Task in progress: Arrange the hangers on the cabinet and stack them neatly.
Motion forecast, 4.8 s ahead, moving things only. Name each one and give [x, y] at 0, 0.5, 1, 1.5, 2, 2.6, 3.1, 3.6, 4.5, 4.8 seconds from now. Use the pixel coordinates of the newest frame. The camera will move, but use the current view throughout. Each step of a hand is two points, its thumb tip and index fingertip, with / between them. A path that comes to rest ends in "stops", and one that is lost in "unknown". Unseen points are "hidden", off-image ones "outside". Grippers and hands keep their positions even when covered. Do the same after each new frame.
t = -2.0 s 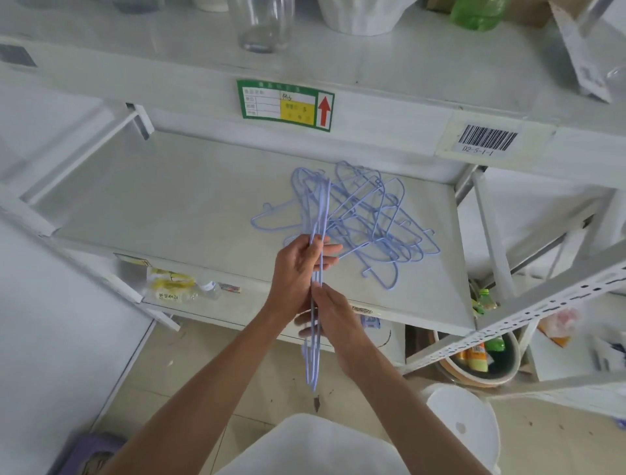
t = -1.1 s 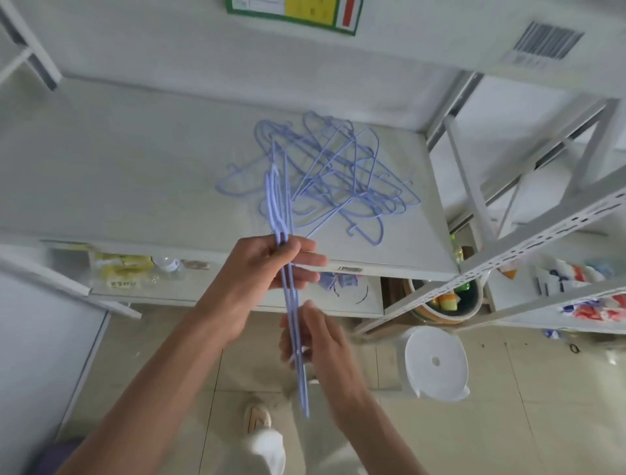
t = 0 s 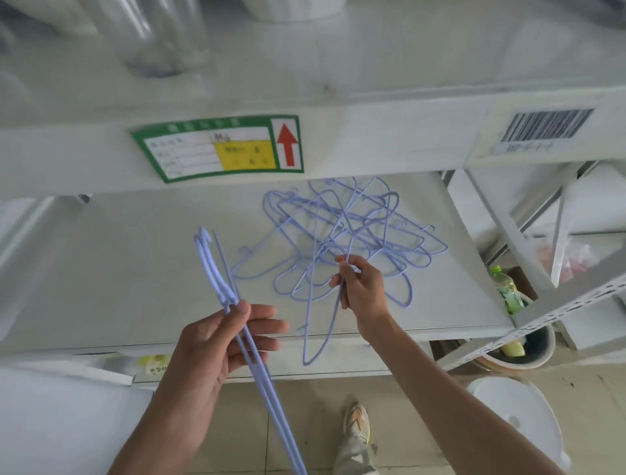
bunch of blue hangers: [250, 348] [213, 436] outside [257, 474] [291, 432] [295, 368] [285, 366] [228, 390] outside outside
blue plastic hanger: [329, 279] [316, 370] outside hidden hidden hidden hidden hidden hidden hidden
blue plastic hanger: [286, 243] [286, 243] [286, 243] [286, 243] [286, 243] [286, 243] [286, 243] [279, 231] [230, 435] [244, 446]
left hand: [244, 303]/[269, 307] [216, 382]/[243, 378] [231, 419]/[250, 406] [247, 410]/[265, 398] [288, 368]/[303, 373] [285, 315]/[300, 317] [270, 321]/[287, 318] [199, 334]/[221, 331] [203, 447]/[217, 446] [221, 464]/[234, 466]
right hand: [346, 263]/[336, 264] [321, 350]/[307, 350] [263, 472]/outside outside [352, 376]/[330, 397] [367, 255]/[365, 262] [356, 249]/[363, 250] [302, 219]/[299, 231] [173, 405]/[192, 435] [228, 432]/[251, 460]

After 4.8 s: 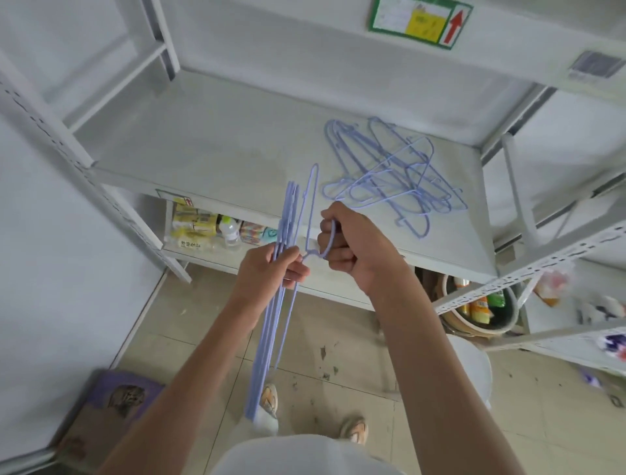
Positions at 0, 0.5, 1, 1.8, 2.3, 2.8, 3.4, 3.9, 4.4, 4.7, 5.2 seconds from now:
bunch of blue hangers: [275, 294] [392, 324] [454, 344] [413, 222] [364, 208] [326, 197] [307, 243] [366, 286] [421, 282] [396, 258] [337, 228]
blue plastic hanger: [301, 260] [365, 295] hidden hidden hidden hidden hidden hidden hidden hidden hidden
blue plastic hanger: [386, 176] [386, 176] [386, 176] [386, 176] [381, 186] [394, 201] [326, 267] hidden hidden hidden hidden
left hand: [296, 252]/[299, 261] [401, 294]/[395, 292] [456, 309]/[446, 306] [414, 233]/[415, 231] unknown
right hand: [322, 218]/[341, 228] [413, 244]/[436, 263] [479, 262]/[464, 289] [425, 161]/[425, 192] [400, 188]/[400, 201] [404, 170]/[399, 180] [326, 231]/[319, 222] [374, 264]/[357, 265] [421, 307]/[406, 308] [399, 288]/[391, 298] [413, 187]/[406, 180]

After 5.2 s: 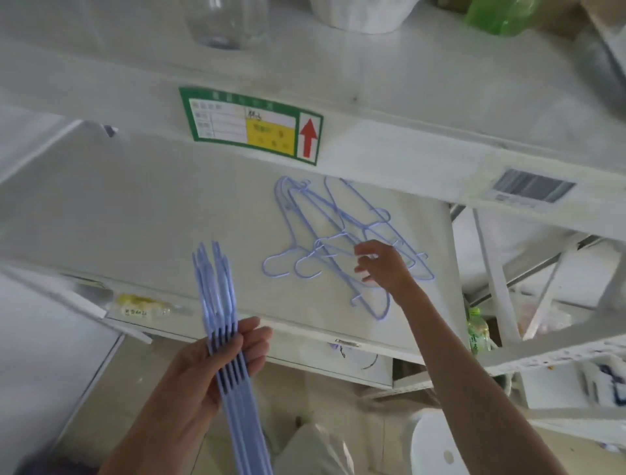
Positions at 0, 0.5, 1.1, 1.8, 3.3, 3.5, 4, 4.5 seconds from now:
bunch of blue hangers: [231, 362] [233, 376] outside outside [348, 412] [307, 375] [255, 335] [240, 329]
blue plastic hanger: [378, 225] [380, 227] [410, 242] outside hidden hidden hidden hidden
left hand: [235, 342]/[256, 327] [222, 352]/[237, 329] [187, 426]/[208, 391] outside [350, 343]/[347, 335] [310, 319]/[309, 311] [254, 287]/[265, 284] [238, 282]/[240, 283]
right hand: [364, 264]/[355, 255] [352, 248]/[363, 237] [447, 245]/[445, 244] outside [345, 407]/[328, 424] [303, 373]/[295, 390] [305, 292]/[299, 307] [328, 247]/[331, 240]

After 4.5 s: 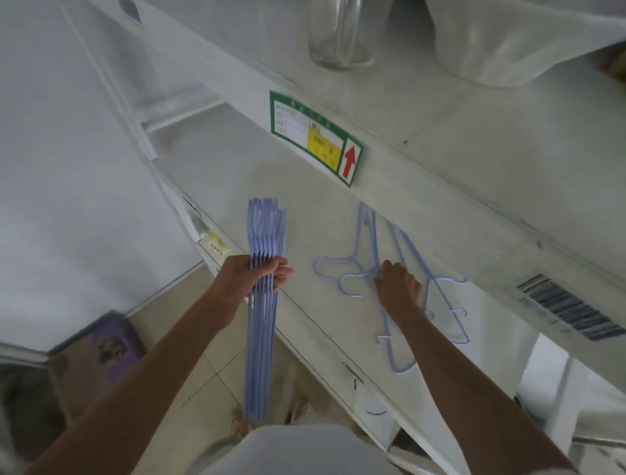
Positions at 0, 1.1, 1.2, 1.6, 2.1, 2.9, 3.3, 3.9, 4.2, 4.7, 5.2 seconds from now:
bunch of blue hangers: [262, 299] [145, 348] [152, 354] [202, 335] [258, 322] [260, 332] [240, 327] [224, 352] [220, 354] [237, 366] [238, 365]
blue plastic hanger: [401, 274] [426, 285] [427, 289] [424, 307] [443, 303] [490, 310] [437, 313] [422, 309] [415, 291] [399, 337] [388, 337]
blue plastic hanger: [374, 260] [374, 260] [374, 260] [374, 260] [374, 260] [374, 260] [374, 260] [374, 260] [374, 260] [374, 260] [382, 348]
left hand: [278, 260]/[283, 263] [156, 299]/[170, 296] [159, 306]/[174, 303] [214, 289]/[226, 289] [260, 290]/[269, 288] [264, 297]/[273, 295] [242, 294]/[251, 293] [229, 314]/[237, 313] [229, 310]/[237, 309] [247, 329]/[256, 328] [247, 327]/[255, 326]
right hand: [380, 274]/[387, 270] [435, 268]/[442, 275] [437, 279]/[443, 284] [444, 288]/[448, 289] [468, 289]/[470, 294] [457, 284]/[463, 279] [415, 269]/[433, 277] [375, 270]/[405, 286] [406, 258]/[394, 262] [384, 350]/[375, 311] [383, 343]/[363, 315]

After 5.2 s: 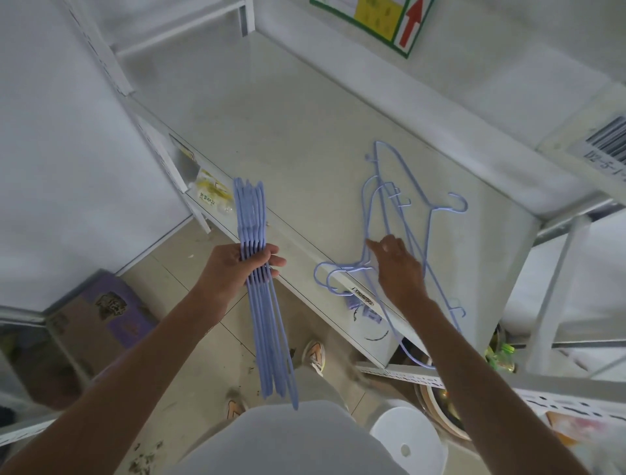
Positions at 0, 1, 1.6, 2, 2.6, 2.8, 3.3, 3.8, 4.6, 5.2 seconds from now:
bunch of blue hangers: [262, 289] [203, 271] [221, 292] [228, 292] [299, 250] [314, 249] [313, 239] [294, 256] [255, 284] [214, 339]
blue plastic hanger: [393, 264] [360, 245] [248, 303] hidden hidden hidden hidden hidden hidden hidden
blue plastic hanger: [386, 276] [333, 258] [206, 321] hidden hidden hidden hidden hidden hidden hidden
blue plastic hanger: [409, 214] [409, 214] [409, 214] [409, 214] [409, 214] [409, 214] [409, 214] [381, 240] [276, 287] hidden
left hand: [268, 252]/[275, 252] [204, 225]/[215, 225] [227, 246]/[233, 251] [235, 240]/[247, 236] [312, 211]/[323, 201] [335, 203]/[342, 210] [334, 209]/[343, 208] [310, 204]/[326, 217] [266, 239]/[284, 232] [224, 292]/[260, 281]
right hand: [392, 267]/[372, 243] [348, 238]/[378, 237] [237, 253]/[239, 275] [234, 246]/[208, 260] [285, 248]/[275, 252] [300, 246]/[287, 252] [437, 221]/[452, 229] [401, 245]/[393, 236] [263, 247]/[249, 270] [195, 361]/[174, 367]

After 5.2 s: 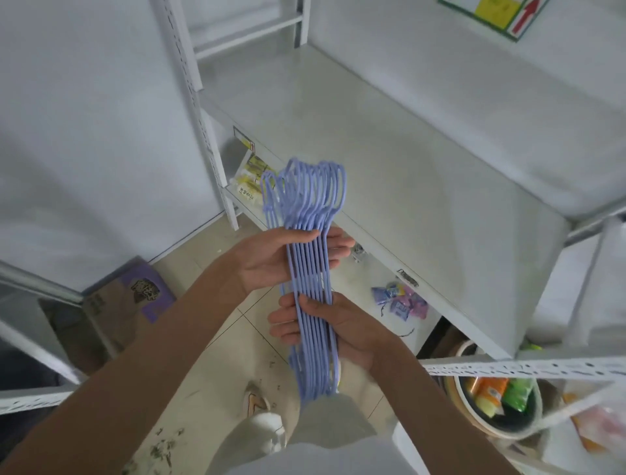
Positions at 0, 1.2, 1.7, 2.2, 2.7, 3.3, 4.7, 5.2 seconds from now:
bunch of blue hangers: [310, 279] [382, 185] [402, 155] [419, 168] [415, 172] [421, 173] [414, 172] [412, 173]
left hand: [323, 237]/[345, 237] [394, 169]/[407, 164] [432, 150]/[440, 150] [421, 120]/[419, 129] [412, 136]/[390, 147] [416, 137]/[408, 143] [412, 139]/[400, 148] [408, 146]/[405, 149]
right hand: [295, 295]/[276, 300] [390, 229]/[384, 241] [448, 134]/[420, 173] [459, 148]/[437, 191] [450, 146]/[443, 191] [454, 175]/[471, 151] [444, 169]/[444, 172] [440, 161]/[439, 168]

